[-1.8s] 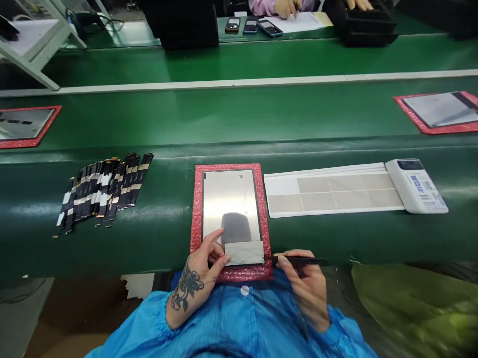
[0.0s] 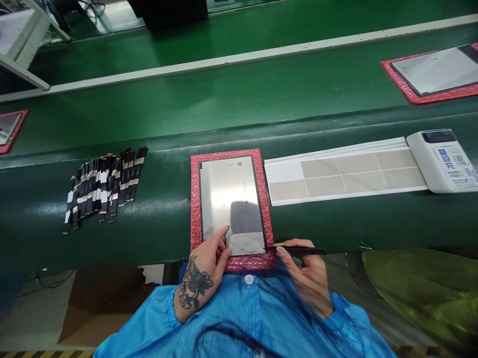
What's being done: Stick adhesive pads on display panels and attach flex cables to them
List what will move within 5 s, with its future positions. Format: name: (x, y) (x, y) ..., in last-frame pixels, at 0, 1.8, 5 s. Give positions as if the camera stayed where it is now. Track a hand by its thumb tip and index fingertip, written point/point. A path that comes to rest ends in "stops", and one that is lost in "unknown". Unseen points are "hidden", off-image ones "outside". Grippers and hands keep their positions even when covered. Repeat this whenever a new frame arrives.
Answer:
black tweezers: (299, 251) hidden (273, 202)
display panel on red bubble wrap: (231, 206) (231, 206) (217, 181)
grey adhesive pad: (246, 243) (227, 207) (227, 207)
left hand: (226, 246)/(228, 228) (232, 254)/(244, 241) unknown

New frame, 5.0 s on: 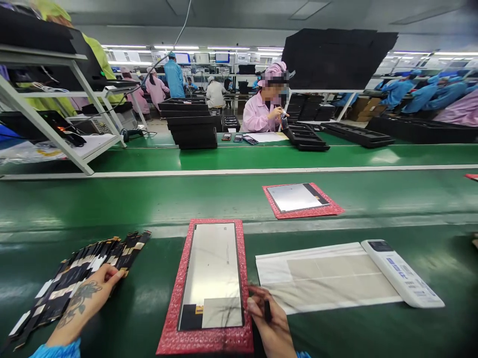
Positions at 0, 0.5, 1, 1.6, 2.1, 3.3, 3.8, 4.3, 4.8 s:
black tweezers: (267, 310) (269, 306) (245, 293) (216, 279) (212, 286) (209, 294) stops
black flex cable: hidden hidden (120, 276) (196, 275) (205, 265) stops

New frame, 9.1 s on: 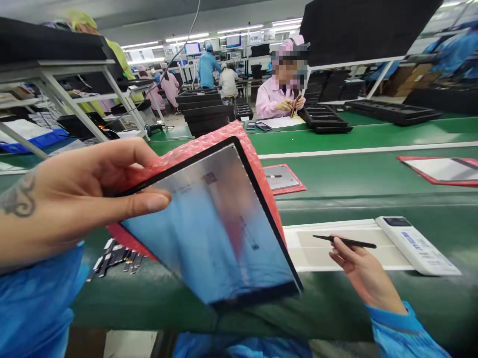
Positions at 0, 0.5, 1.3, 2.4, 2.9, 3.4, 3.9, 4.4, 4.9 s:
black tweezers: (319, 232) (332, 255) (332, 260) (301, 270) (294, 265) (295, 271) (297, 273) stops
display panel on red bubble wrap: (209, 209) (235, 259) (235, 252) stops
grey adhesive pad: (298, 257) (298, 257) (298, 257) (250, 277) (250, 277) (254, 282) stops

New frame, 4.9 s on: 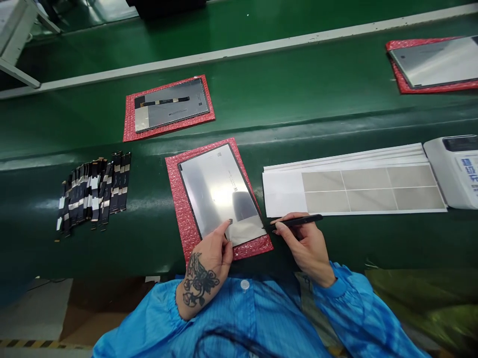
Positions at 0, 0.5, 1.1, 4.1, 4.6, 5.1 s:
grey adhesive pad: (246, 231) (247, 231) (232, 236) stops
black flex cable: hidden hidden hidden hidden (83, 202) (142, 215)
left hand: (227, 242)/(230, 220) (228, 242)/(231, 219) (222, 243)/(222, 221) (111, 191)/(113, 193) (79, 191)/(71, 200) (136, 208)/(149, 218)

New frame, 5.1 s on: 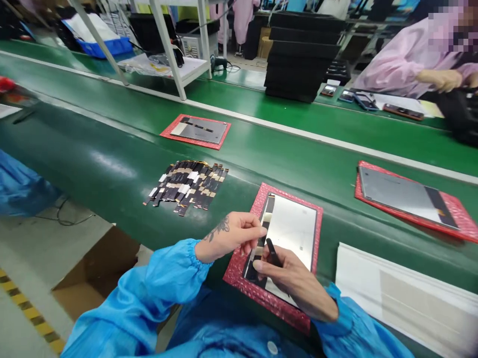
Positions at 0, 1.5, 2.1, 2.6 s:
black flex cable: (264, 234) (282, 242) stops
left hand: (273, 229)/(258, 237) (260, 279)/(265, 276) (258, 279)/(265, 278) (257, 287)/(264, 279)

